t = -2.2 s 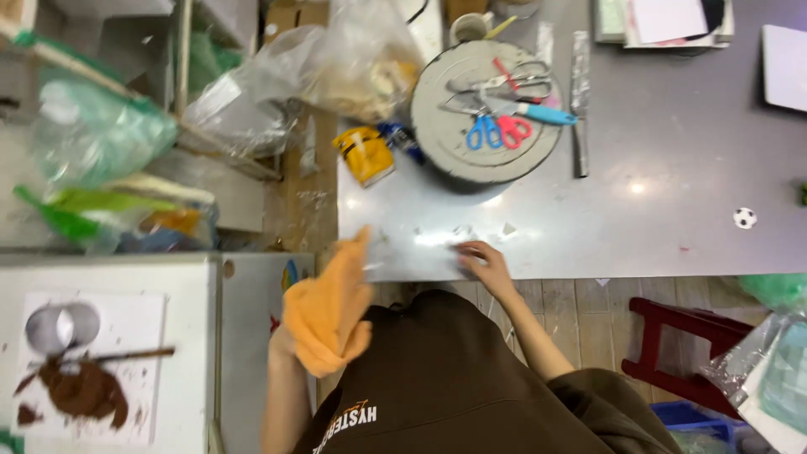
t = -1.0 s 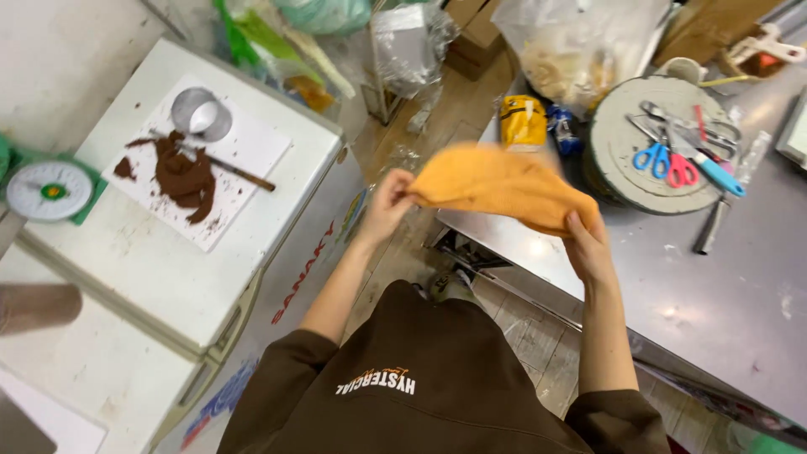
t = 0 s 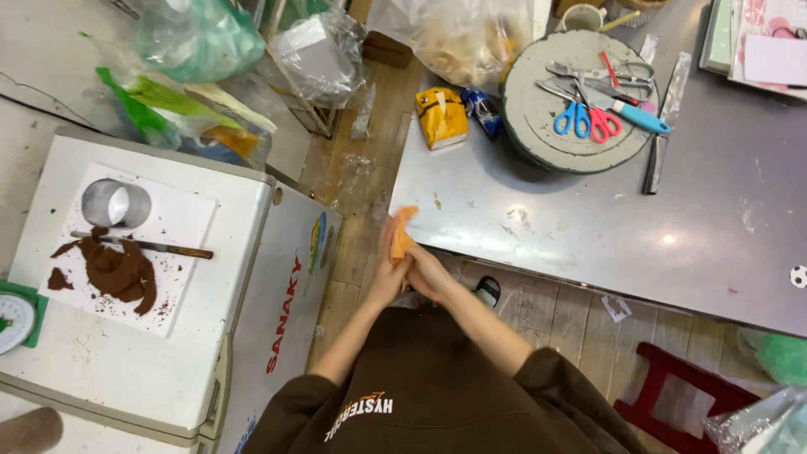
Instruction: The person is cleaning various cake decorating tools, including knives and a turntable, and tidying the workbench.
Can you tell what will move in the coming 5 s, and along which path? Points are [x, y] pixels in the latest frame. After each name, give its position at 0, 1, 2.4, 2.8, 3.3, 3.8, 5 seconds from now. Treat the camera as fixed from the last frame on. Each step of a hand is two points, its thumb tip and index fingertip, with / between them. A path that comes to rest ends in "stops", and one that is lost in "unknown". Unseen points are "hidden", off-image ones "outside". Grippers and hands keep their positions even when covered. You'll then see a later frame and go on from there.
orange cloth: [401, 235] [652, 251] [524, 239] [627, 213] [664, 118] [533, 213] [618, 188]
steel-handled long knife: [666, 124] [666, 124] [694, 136] [704, 91] [744, 89] stops
pink-handled long knife: [644, 63] [644, 63] [644, 63] [644, 63] [644, 63] [675, 80] outside
left hand: [415, 257]/[399, 224] [653, 282]/[673, 255] [540, 273]/[544, 249] [634, 243]/[647, 211] [674, 143]/[676, 111] [542, 232]/[544, 202] [621, 207]/[631, 182]
right hand: [406, 247]/[392, 235] [634, 305]/[620, 293] [636, 201]/[672, 184] [684, 156]/[691, 130] [721, 209]/[724, 190] [612, 130]/[629, 111] [717, 288]/[739, 268]

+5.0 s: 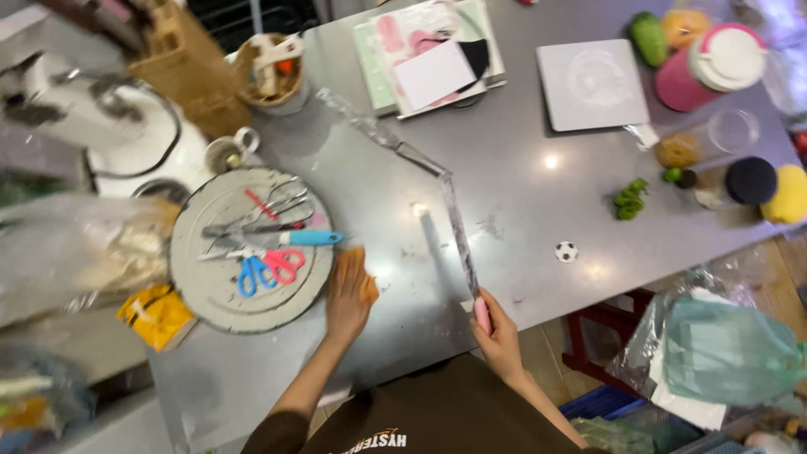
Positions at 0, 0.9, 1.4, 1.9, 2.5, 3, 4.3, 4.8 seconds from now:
orange cloth: [354, 274] [457, 188] [494, 189] [456, 304] [501, 295] [272, 380] [394, 260] [316, 158]
pink-handled long knife: [467, 259] [588, 205] [559, 251] [596, 205] [599, 322] [572, 292] [524, 276] [501, 289]
left hand: [369, 286]/[361, 261] [478, 209]/[467, 181] [504, 207]/[511, 179] [456, 318]/[477, 302] [502, 320]/[513, 295] [296, 388]/[281, 365] [407, 275]/[402, 248] [348, 150]/[313, 142]
right hand: [475, 321]/[483, 289] [568, 243]/[578, 230] [544, 282]/[550, 272] [578, 245]/[591, 227] [564, 350]/[567, 348] [544, 326]/[548, 313] [512, 316]/[514, 317] [498, 333]/[497, 330]

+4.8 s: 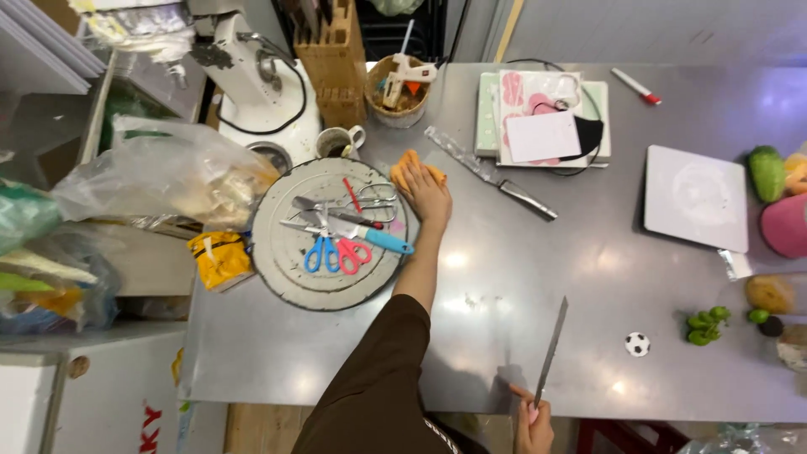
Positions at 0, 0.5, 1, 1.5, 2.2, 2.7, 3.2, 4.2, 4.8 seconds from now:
orange cloth: [416, 175] [542, 299] [450, 341] [605, 368] [559, 252] [366, 322] [340, 320] [304, 319] [188, 362]
pink-handled long knife: [550, 357] [580, 390] [629, 434] outside [589, 425] [526, 289] [439, 193] [440, 210] [440, 210]
left hand: [447, 178]/[420, 161] [542, 330]/[549, 323] [440, 364]/[464, 346] [590, 393]/[617, 381] [566, 278]/[579, 251] [383, 342]/[385, 324] [355, 327]/[345, 305] [318, 337]/[311, 308] [213, 371]/[189, 351]
right hand: [526, 401]/[524, 398] [543, 429]/[543, 425] outside/[570, 450] outside outside [531, 330]/[539, 326] [455, 229]/[460, 213] [452, 352]/[450, 343] [380, 398]/[378, 389]

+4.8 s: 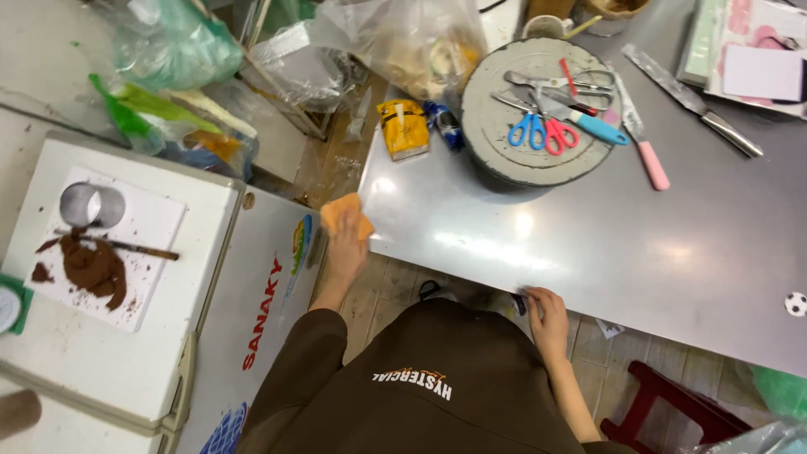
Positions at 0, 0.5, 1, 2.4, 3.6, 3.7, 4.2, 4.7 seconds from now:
orange cloth: [345, 218] [469, 258] [622, 315] [566, 244] [538, 239] [534, 232] [461, 233] [390, 128]
yellow tissue pack: [405, 129] [405, 129] [405, 129] [405, 129] [405, 129] [405, 129] [403, 113] [292, 225]
left hand: [364, 233]/[349, 208] [485, 287]/[489, 256] [615, 344]/[644, 330] [536, 212]/[544, 206] [447, 301]/[449, 296] [436, 302]/[437, 296] [429, 145]/[405, 103] [301, 246]/[290, 235]
right hand: [529, 298]/[528, 290] [524, 291]/[522, 285] [609, 397]/[613, 389] [611, 243]/[608, 238] [552, 240]/[564, 222] [528, 239]/[548, 209] [441, 248]/[447, 213] [375, 137]/[378, 106]

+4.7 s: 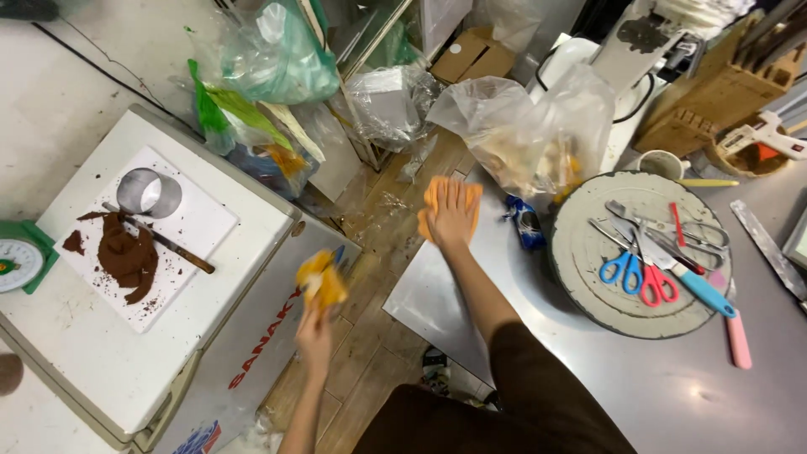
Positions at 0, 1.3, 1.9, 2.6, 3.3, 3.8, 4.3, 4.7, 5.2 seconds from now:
orange cloth: [449, 208] [620, 443] [683, 390] [654, 205] [655, 402] [590, 288] outside outside outside
round grey cake turntable with tools: [641, 253] [641, 253] [586, 254] [491, 311] [518, 301] [516, 318] [558, 295] [616, 295] [629, 287]
yellow tissue pack: [322, 279] [454, 220] [436, 214] stops
left hand: [328, 310]/[319, 294] [501, 242]/[499, 216] [506, 269]/[496, 261] [411, 318]/[410, 322] [432, 292]/[413, 291] [428, 299]/[425, 294] [462, 266]/[460, 262] [509, 256]/[506, 258] [512, 254]/[510, 257]
right hand: [431, 212]/[442, 183] outside/[602, 420] [637, 388]/[653, 357] [608, 203]/[628, 182] [646, 424]/[631, 390] [557, 283]/[565, 257] outside outside/[735, 452] outside

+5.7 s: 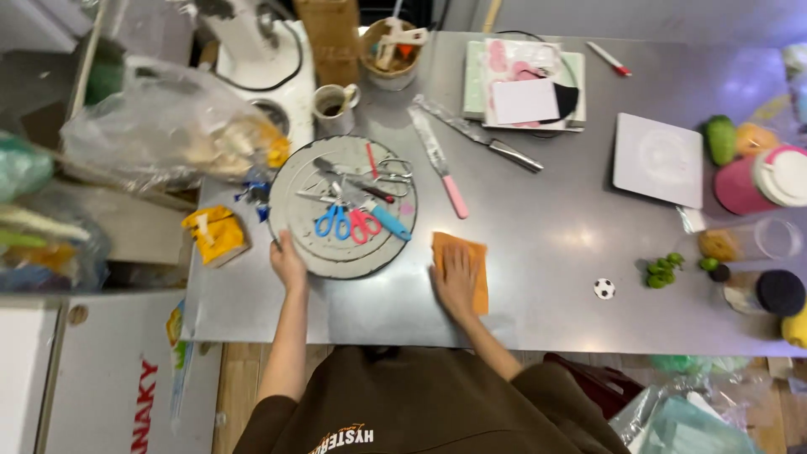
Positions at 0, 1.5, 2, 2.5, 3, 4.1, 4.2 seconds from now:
orange cloth: [460, 271] [399, 289] stops
pink-handled long knife: [438, 160] [453, 179] [249, 217] [192, 222] [205, 231] [258, 251] [261, 248]
round grey cake turntable with tools: [343, 207] [327, 226] stops
yellow tissue pack: [216, 235] [195, 251] outside stops
beige paper tissue: hidden hidden [198, 227] [168, 248] [146, 221] [85, 199] [101, 207]
left hand: [283, 231]/[290, 237] [224, 231]/[201, 227] [189, 278]/[194, 275] [177, 253]/[185, 241] [155, 224]/[162, 216] [95, 203]/[60, 175] [124, 221]/[74, 186]
right hand: [433, 267]/[449, 247] [420, 258]/[417, 240] [246, 280]/[232, 292] [200, 287]/[199, 308] [216, 296]/[219, 316] [276, 320]/[274, 325] [269, 313]/[272, 311]

